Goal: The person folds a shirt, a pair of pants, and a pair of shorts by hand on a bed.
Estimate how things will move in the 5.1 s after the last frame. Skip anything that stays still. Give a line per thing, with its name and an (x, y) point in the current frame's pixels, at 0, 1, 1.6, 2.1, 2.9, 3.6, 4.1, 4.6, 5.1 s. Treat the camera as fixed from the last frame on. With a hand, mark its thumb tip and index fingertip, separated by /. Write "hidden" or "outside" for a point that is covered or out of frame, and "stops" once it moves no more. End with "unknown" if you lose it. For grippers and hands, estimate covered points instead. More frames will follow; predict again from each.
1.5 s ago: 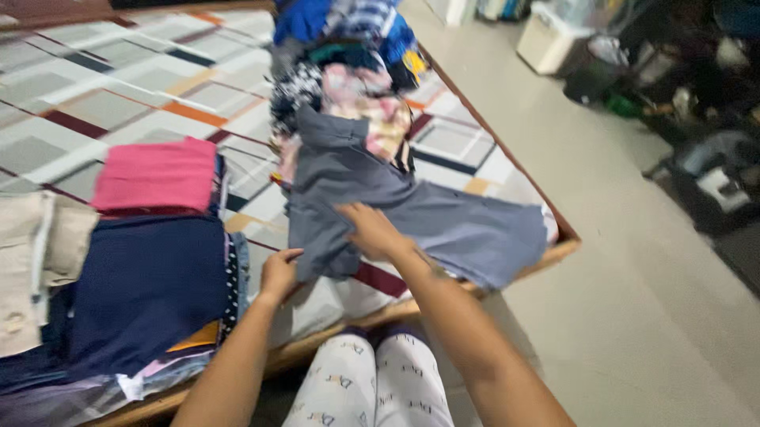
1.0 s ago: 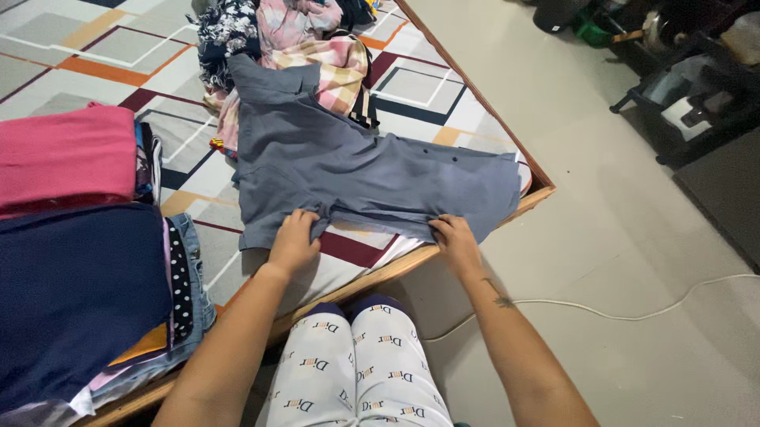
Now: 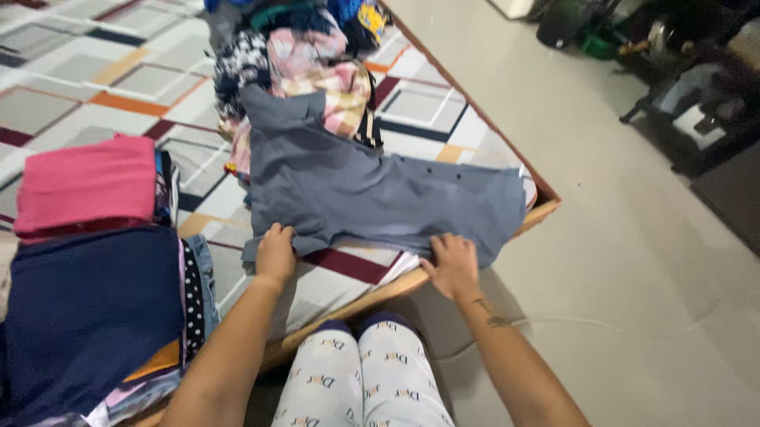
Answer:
gray button-up shirt: (374, 196) (235, 161) (258, 216) (328, 3) (343, 179) (270, 53) (354, 204) (354, 216) (347, 216)
left hand: (286, 241)/(292, 227) outside outside (125, 73)/(125, 42) (132, 122)/(154, 111) (115, 41)/(124, 8) (281, 272)/(289, 256) (289, 260)/(294, 254) (247, 211)/(216, 192)
right hand: (427, 261)/(437, 239) (595, 53)/(562, 19) (568, 58)/(563, 30) (510, 32)/(505, 20) (502, 130)/(498, 124) (524, 44)/(511, 24) (464, 212)/(456, 205) (477, 195)/(469, 192) (444, 162)/(471, 149)

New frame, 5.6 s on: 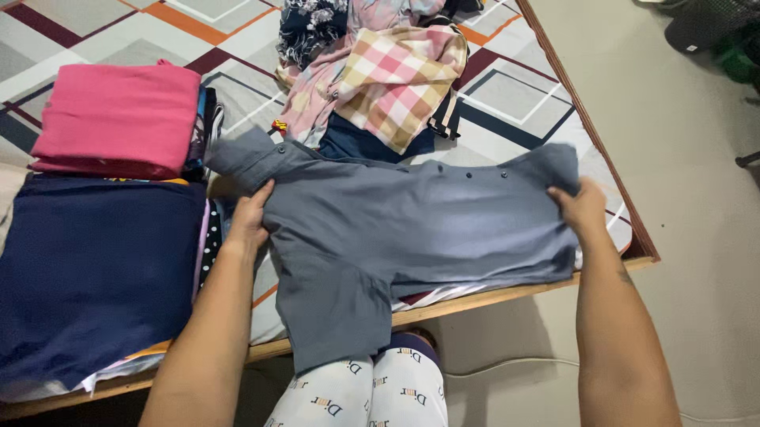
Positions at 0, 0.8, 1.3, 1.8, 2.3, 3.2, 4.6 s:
gray button-up shirt: (398, 225) (393, 230) (396, 253) (402, 233) (401, 220) (394, 231) (403, 225)
left hand: (273, 182)/(279, 178) (301, 271)/(296, 265) (311, 255)/(316, 239) (293, 196)/(269, 165) (293, 183)/(288, 150) (286, 237)/(301, 239) (301, 243)/(282, 219)
right hand: (553, 189)/(571, 187) (540, 249)/(554, 253) (512, 244)/(533, 217) (550, 194)/(595, 191) (527, 175)/(558, 156) (396, 239)/(395, 238) (335, 244)/(339, 208)

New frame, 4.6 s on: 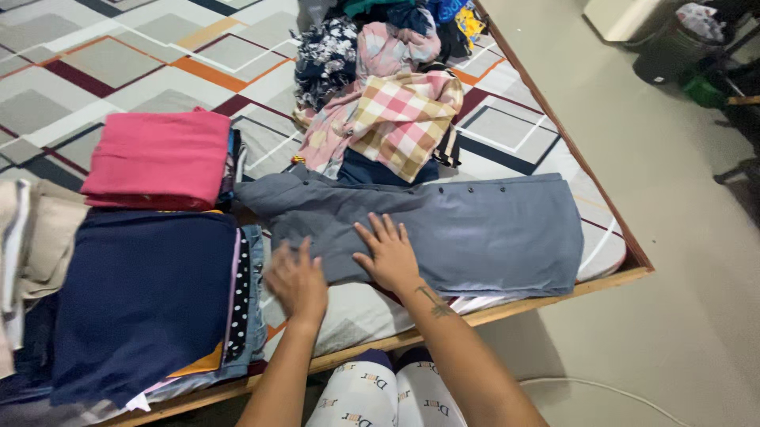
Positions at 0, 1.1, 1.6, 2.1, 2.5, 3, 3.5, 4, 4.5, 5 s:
gray button-up shirt: (416, 235) (447, 239) (453, 246) (448, 244) (413, 254) (418, 253) (424, 252) (427, 256) (385, 232) (402, 260)
left hand: (323, 260)/(304, 238) (411, 257)/(399, 218) (378, 250)/(381, 226) (382, 248)/(355, 223) (344, 264)/(342, 233) (418, 248)/(404, 222) (416, 249)/(413, 213) (401, 274)/(365, 245) (408, 285)/(394, 224) (389, 277)/(365, 255)
right hand: (354, 258)/(356, 225) (456, 240)/(434, 229) (431, 237)/(459, 223) (421, 232)/(441, 203) (370, 243)/(386, 219) (426, 235)/(415, 237) (430, 251)/(454, 226) (409, 248)/(426, 219) (405, 251)/(393, 243) (420, 290)/(420, 269)

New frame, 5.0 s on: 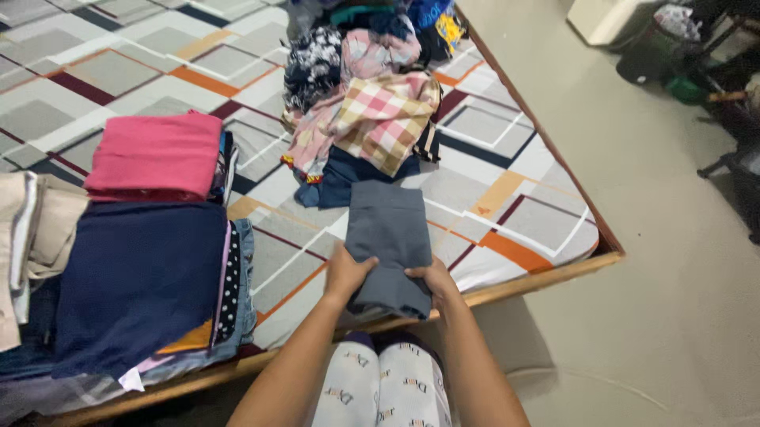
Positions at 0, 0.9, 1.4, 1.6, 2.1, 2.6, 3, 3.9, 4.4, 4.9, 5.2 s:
gray button-up shirt: (389, 247) (138, 291) (124, 285) stops
pink and tan plaid cloth: (386, 119) (386, 119) (386, 119) (386, 119) (386, 119) (390, 119) (372, 123) (406, 232) (517, 46) outside hidden
red printed pants, pink inside: (338, 95) (338, 95) (338, 95) (338, 95) (338, 95) (338, 95) (338, 95) (373, 159) (344, 200) outside outside
left hand: (376, 260)/(353, 241) (104, 334)/(53, 303) (159, 247)/(142, 213) (162, 275)/(142, 234) (230, 229)/(204, 174) (289, 192)/(282, 149) (314, 162)/(309, 108) (359, 241)/(335, 194) (352, 223)/(362, 182) outside unknown
right hand: (405, 272)/(406, 254) (169, 319)/(198, 255) (159, 322)/(160, 274) (165, 348)/(190, 292) (333, 205)/(335, 194) (391, 152)/(395, 148) (415, 45)/(410, 64) (406, 251)/(416, 231) (635, 36)/(591, 16) outside outside

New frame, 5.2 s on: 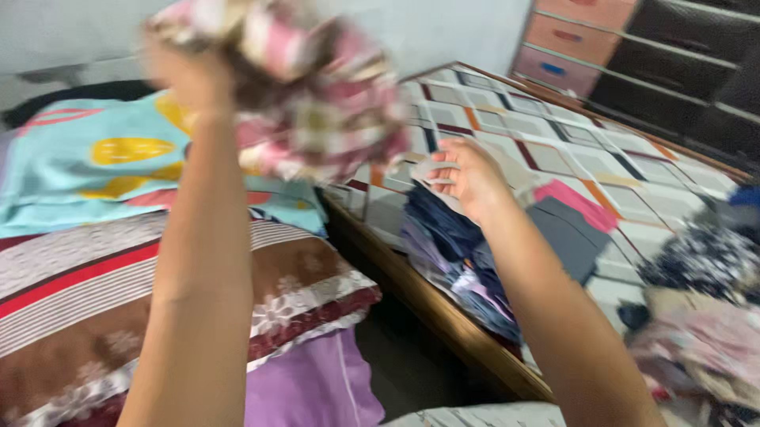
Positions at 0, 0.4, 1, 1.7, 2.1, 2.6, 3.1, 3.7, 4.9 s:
pink and tan plaid cloth: (303, 89) (243, 125) hidden hidden hidden hidden hidden hidden hidden
red printed pants, pink inside: (701, 344) (701, 344) (701, 344) outside outside outside outside outside outside
left hand: (211, 49)/(157, 32) (408, 79)/(371, 23) (713, 315)/(733, 264) outside outside outside outside outside outside
right hand: (453, 146)/(445, 146) (499, 160)/(500, 147) outside outside outside outside outside outside (739, 354)/(737, 342)

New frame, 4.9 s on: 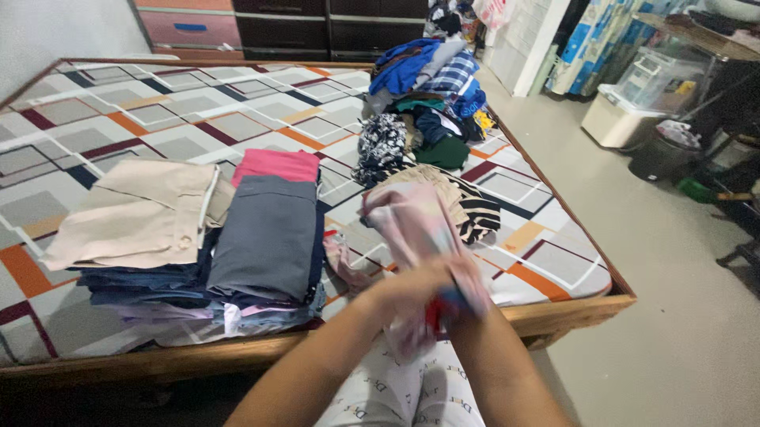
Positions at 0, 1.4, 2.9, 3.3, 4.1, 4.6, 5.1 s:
red printed pants, pink inside: (416, 255) (459, 209) (425, 225) (445, 235) (433, 189) (462, 264) (447, 254)
left hand: (451, 280)/(466, 269) (329, 210)/(329, 202) (476, 266)/(485, 268) (442, 220)/(446, 201) (303, 148)/(312, 149) (396, 143)/(413, 145) (401, 265)/(410, 250)
right hand: (398, 212)/(394, 204) (603, 157)/(582, 149) (395, 191)/(388, 187) (417, 174)/(410, 169) (559, 173)/(548, 161) (532, 181)/(534, 161) (433, 261)/(430, 260)

